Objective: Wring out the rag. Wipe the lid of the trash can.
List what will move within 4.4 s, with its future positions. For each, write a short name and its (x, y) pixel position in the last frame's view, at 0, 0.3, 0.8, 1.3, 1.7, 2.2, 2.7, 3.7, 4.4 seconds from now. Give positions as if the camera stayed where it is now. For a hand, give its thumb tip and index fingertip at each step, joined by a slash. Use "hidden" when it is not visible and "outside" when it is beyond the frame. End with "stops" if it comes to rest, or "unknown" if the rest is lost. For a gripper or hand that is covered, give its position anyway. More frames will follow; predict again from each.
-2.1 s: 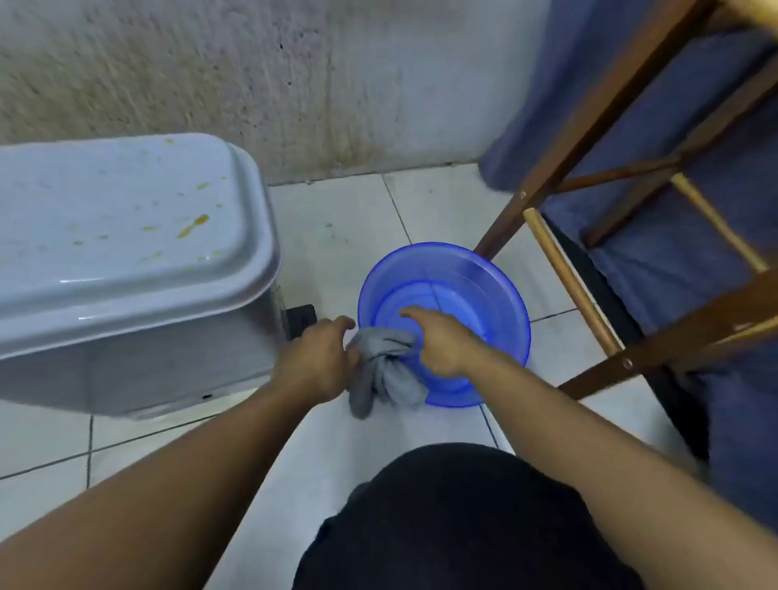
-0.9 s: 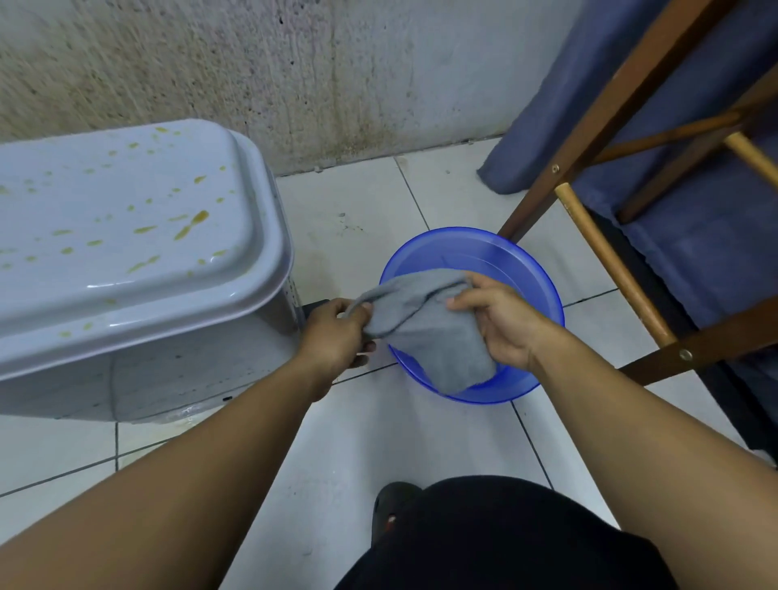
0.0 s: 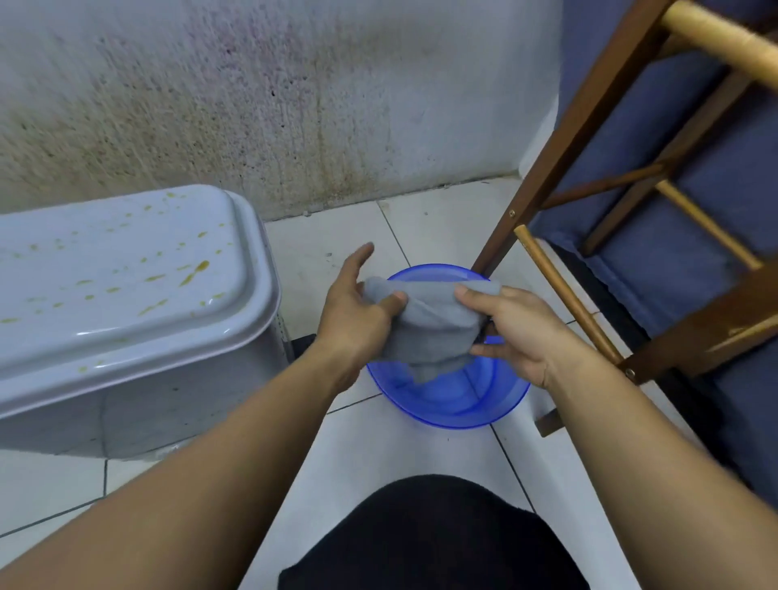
grey rag: (430, 324) (451, 288) (261, 187) outside outside (178, 112) (233, 185) outside (126, 193)
grey pedal trash can with white lid: (136, 322) (136, 322) (136, 322) (136, 322) (136, 322) (136, 322) (131, 343) (145, 348) (151, 334)
left hand: (401, 295)/(372, 242) (408, 277)/(408, 270) (202, 150)/(175, 27) unknown
right hand: (455, 288)/(452, 293) (482, 263)/(482, 243) (315, 121)/(363, 62) outside outside (161, 109)/(173, 114) (225, 171)/(248, 178) outside (135, 200)/(163, 184)

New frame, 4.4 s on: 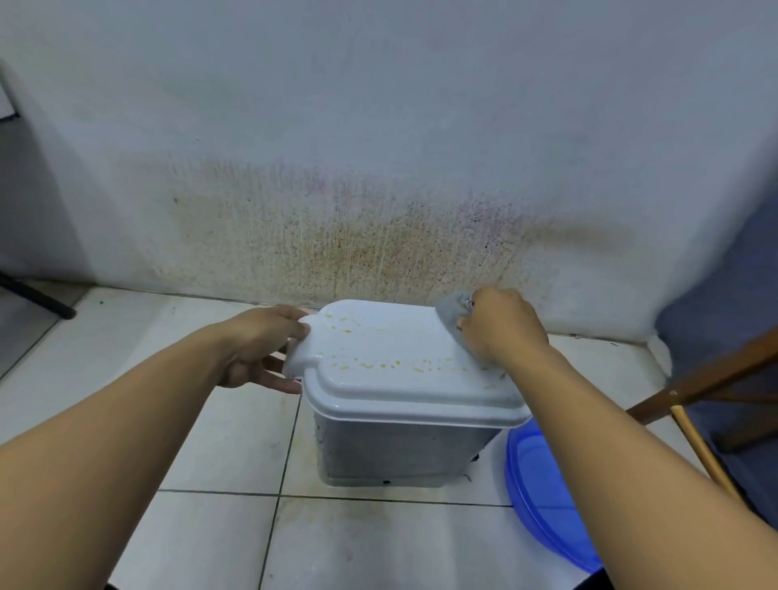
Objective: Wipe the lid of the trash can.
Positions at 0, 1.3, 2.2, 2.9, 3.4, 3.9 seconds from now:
grey rag: (455, 311) (342, 318) (303, 374) (399, 383) (344, 340) (424, 346)
left hand: (305, 332)/(319, 330) (299, 328)/(305, 337) (323, 326)/(319, 325) (325, 318)/(328, 322) stops
right hand: (464, 319)/(473, 311) (363, 324)/(341, 310) (322, 384)/(292, 354) (416, 413)/(394, 375) (323, 376)/(330, 321) (420, 366)/(419, 339)

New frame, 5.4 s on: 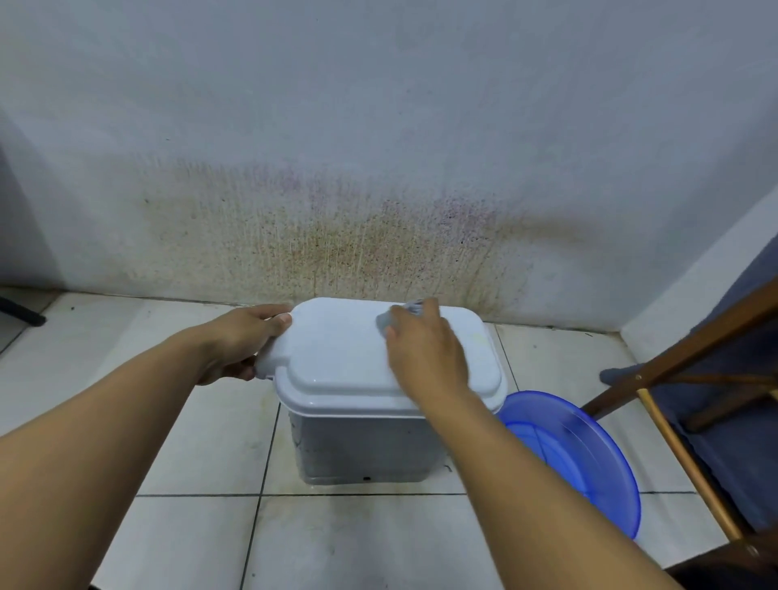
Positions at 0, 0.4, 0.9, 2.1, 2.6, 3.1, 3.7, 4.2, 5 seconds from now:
grey rag: (396, 316) (517, 297) (420, 320) (441, 347) (507, 364) (509, 428) (388, 412) (491, 402) (383, 410)
left hand: (286, 311)/(303, 312) (287, 310)/(303, 310) (284, 310)/(301, 312) (272, 309)/(299, 315) (311, 320)/(308, 322) (310, 321)/(304, 324) (308, 320)/(300, 319) (303, 301)/(297, 333) (295, 308)/(291, 339)
right hand: (397, 326)/(396, 321) (509, 310)/(514, 284) (428, 317)/(447, 302) (447, 360)/(428, 325) (496, 332)/(483, 331) (515, 386)/(504, 396) (396, 418)/(392, 400) (497, 401)/(501, 382) (376, 408)/(374, 393)

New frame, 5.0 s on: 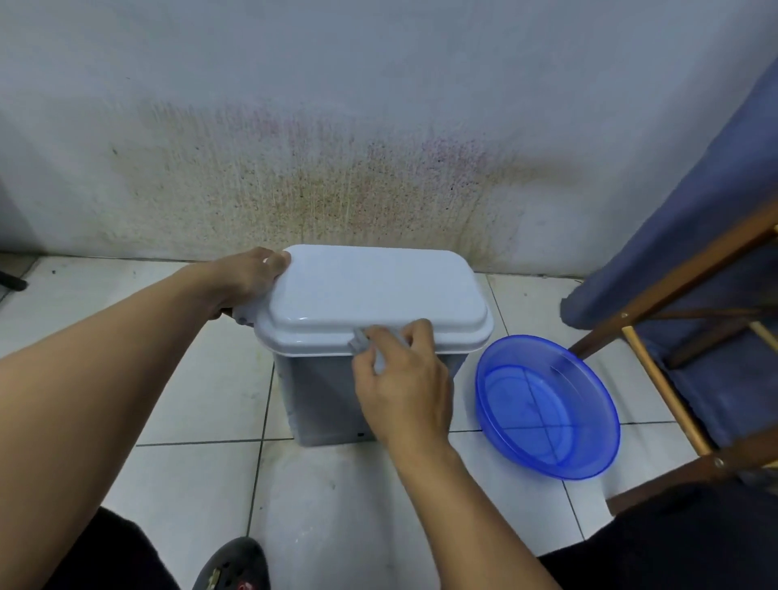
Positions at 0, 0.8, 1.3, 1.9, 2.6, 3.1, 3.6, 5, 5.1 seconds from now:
grey rag: (372, 348) (368, 337) (265, 308) (380, 360) (423, 360) (430, 357) (267, 352) (420, 391) (419, 360)
grey pedal trash can with white lid: (367, 331) (362, 334) (371, 331) (372, 336) (372, 336) (370, 341) (377, 338) (359, 312) (358, 313)
left hand: (279, 253)/(277, 285) (282, 251)/(276, 295) (282, 249)/(279, 280) (277, 248)/(274, 289) (278, 247)/(275, 279) (279, 249)/(272, 272) (284, 250)/(271, 268) (328, 294)/(320, 279) (324, 291)/(318, 269)
right hand: (365, 346)/(363, 332) (366, 333)/(369, 322) (257, 331)/(251, 318) (378, 370)/(370, 355) (423, 350)/(417, 345) (435, 340)/(433, 334) (268, 353)/(270, 339) (430, 337)/(422, 326) (427, 320)/(427, 305)

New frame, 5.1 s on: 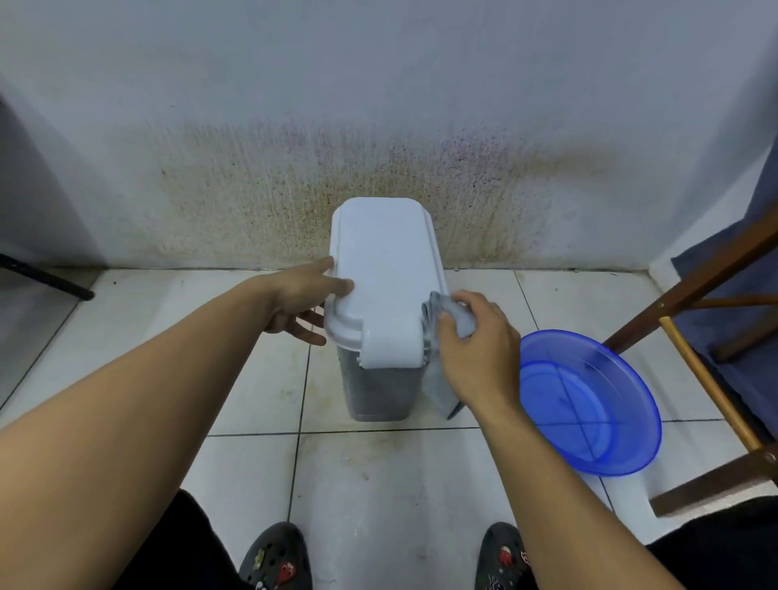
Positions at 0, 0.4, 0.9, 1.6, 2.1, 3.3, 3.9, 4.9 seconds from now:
grey rag: (442, 350) (368, 316) (430, 378) (456, 375) (437, 410) (454, 387) (511, 335) (506, 292)
grey pedal trash can with white lid: (384, 309) (378, 299) (385, 308) (385, 307) (386, 307) (402, 313) (398, 316) (395, 321)
left hand: (351, 288)/(345, 269) (349, 283)/(347, 273) (347, 282)/(345, 262) (348, 284)/(345, 264) (347, 282)/(342, 263) (344, 281)/(331, 283) (380, 323)/(388, 327) (311, 249)/(286, 278)
right hand: (449, 312)/(449, 298) (382, 312)/(373, 306) (431, 368)/(422, 356) (458, 335)/(450, 328) (435, 369)/(446, 369) (489, 344)/(500, 354) (510, 322)/(529, 322) (508, 301)/(507, 274)

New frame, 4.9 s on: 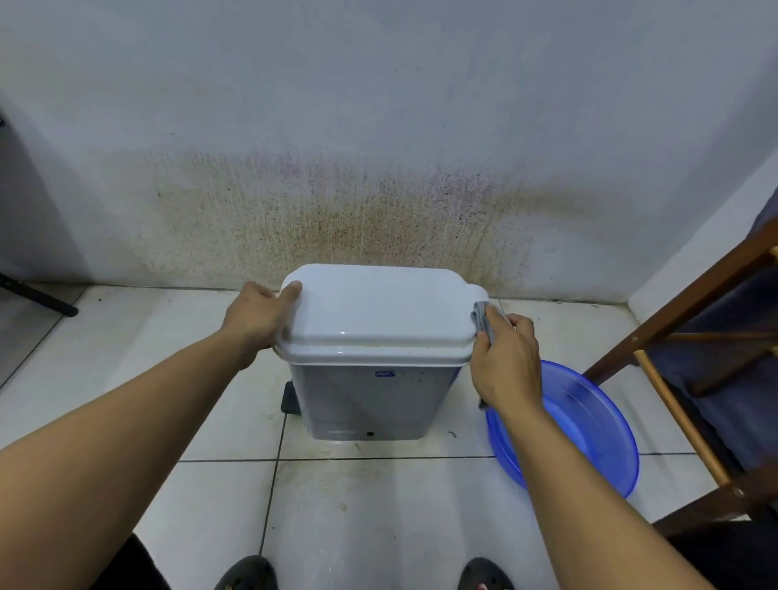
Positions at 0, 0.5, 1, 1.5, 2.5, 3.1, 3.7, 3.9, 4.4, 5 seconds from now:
grey rag: (484, 322) (500, 363) (466, 360) (352, 361) (443, 368) (317, 381) (431, 354) (362, 358) (383, 354) (491, 339)
left hand: (297, 276)/(271, 302) (306, 290)/(285, 286) (307, 296)/(282, 287) (314, 300)/(286, 289) (316, 301)/(290, 285) (316, 302)/(289, 285) (315, 302)/(290, 284) (316, 301)/(294, 285) (313, 302)/(310, 291) (315, 302)/(310, 290)
right hand: (485, 332)/(485, 306) (519, 345)/(506, 329) (471, 373)/(477, 338) (358, 375)/(351, 345) (441, 363)/(466, 346) (323, 384)/(321, 350) (440, 370)/(431, 339) (369, 373)/(357, 350) (392, 374)/(382, 354) (499, 352)/(498, 328)

